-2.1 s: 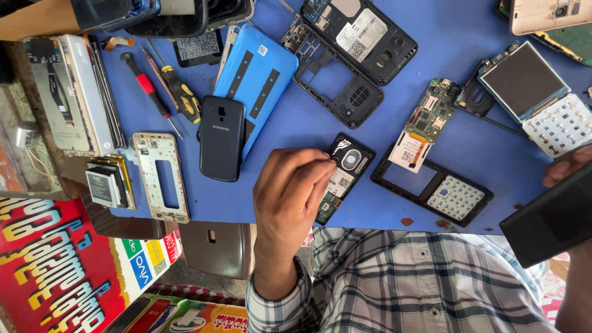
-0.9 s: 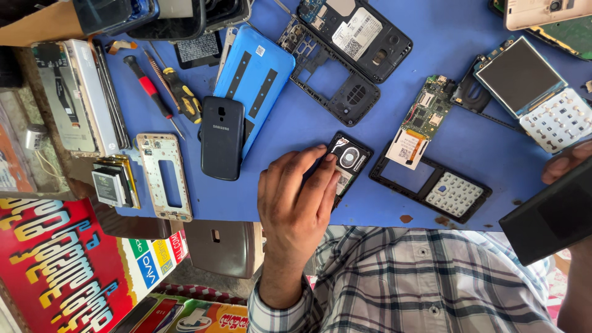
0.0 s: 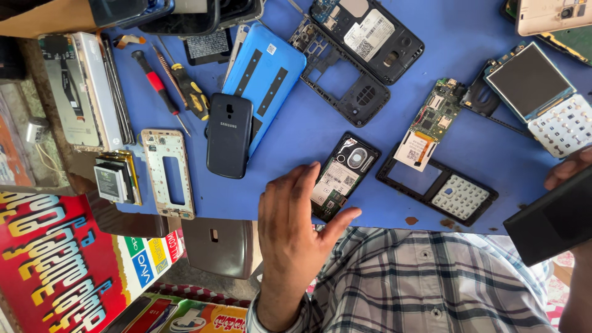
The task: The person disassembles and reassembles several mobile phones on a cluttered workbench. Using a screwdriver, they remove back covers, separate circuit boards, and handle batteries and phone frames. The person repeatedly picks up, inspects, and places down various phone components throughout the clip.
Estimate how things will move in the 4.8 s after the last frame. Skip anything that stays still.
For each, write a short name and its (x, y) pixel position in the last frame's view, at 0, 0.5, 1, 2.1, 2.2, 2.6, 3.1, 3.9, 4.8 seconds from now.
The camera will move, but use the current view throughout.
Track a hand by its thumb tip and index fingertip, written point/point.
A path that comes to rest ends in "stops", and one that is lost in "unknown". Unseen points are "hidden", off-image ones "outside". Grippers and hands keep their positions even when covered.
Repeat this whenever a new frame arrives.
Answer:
small black phone body with silver speaker: (340, 177) (331, 182) (303, 196) (320, 192) (318, 193) (317, 194) (327, 195) (314, 181) hidden
plain black phone back cover: (555, 220) (540, 224) (425, 241) (386, 256) (382, 257) (369, 249) (322, 211) (318, 197) (333, 192)
green and black screwdriver: hidden hidden (454, 162) (401, 185) (396, 186) (384, 176) (320, 142) (316, 134) (321, 145)
left hand: (359, 207)/(312, 165) (341, 202)/(302, 173) (322, 220)/(266, 201) (317, 216)/(296, 215) (314, 216)/(296, 217) (302, 230)/(299, 228) (324, 236)/(327, 213) (349, 237)/(352, 222) (351, 234)/(351, 218)
right hand: outside/(579, 174) (577, 228)/(549, 192) (434, 243)/(438, 177) (386, 271)/(391, 202) (384, 274)/(386, 203) (365, 256)/(369, 192) (314, 208)/(310, 164) (308, 197)/(311, 155) (318, 198)/(308, 159)

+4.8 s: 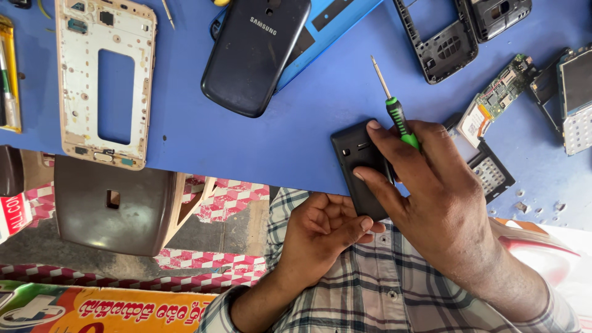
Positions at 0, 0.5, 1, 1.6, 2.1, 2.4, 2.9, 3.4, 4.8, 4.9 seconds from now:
small black phone body with silver speaker: hidden hidden hidden hidden hidden (366, 157) (389, 143) (428, 152) hidden hidden
plain black phone back cover: (366, 172) (363, 172) (363, 172) (364, 168) (365, 171) (355, 168) (397, 185) (431, 182) (381, 114) (380, 113)
green and black screwdriver: (396, 113) (391, 119) (389, 120) (391, 111) (406, 109) (452, 132) (450, 152) (480, 130) hidden hidden
left hand: (364, 221)/(362, 203) (363, 217)/(367, 197) (362, 216)/(366, 203) (373, 227)/(368, 201) (361, 218)/(362, 212) (353, 221)/(357, 215) (390, 231)/(385, 217) (406, 223)/(393, 205) (368, 158)/(355, 97) (365, 154)/(353, 98)
right hand: (360, 177)/(375, 127) (355, 189)/(373, 129) (356, 191)/(374, 130) (357, 184)/(374, 126) (381, 177)/(388, 127) (428, 188)/(423, 154) (423, 239)/(430, 190) (448, 205)/(450, 173) outside outside

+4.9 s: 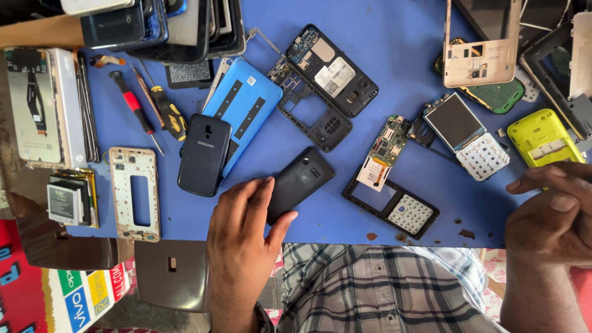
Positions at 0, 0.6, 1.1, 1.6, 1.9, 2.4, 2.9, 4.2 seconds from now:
plain black phone back cover: (296, 183) (296, 182) (295, 188) (291, 185) (292, 183) (298, 181) (290, 177) (376, 231)
green and black screwdriver: hidden hidden (425, 109) (359, 65) (401, 40) (390, 42) (530, 80) (446, 182)
black phone body with white label and blue board: (332, 71) (332, 71) (332, 71) (323, 76) (338, 67) (343, 65) (402, 111) (386, 211)
left hand: (296, 212)/(269, 180) (287, 209)/(270, 175) (290, 212)/(264, 185) (285, 207)/(259, 185) (287, 205)/(260, 182) (290, 203)/(267, 184) (284, 199)/(257, 185) (354, 249)/(361, 228)
right hand: (572, 194)/(550, 172) (576, 200)/(556, 180) (401, 153)/(401, 121) (352, 132)/(348, 83) (374, 119)/(375, 54) (367, 120)/(370, 58) (427, 154)/(469, 97) (423, 256)/(421, 207)

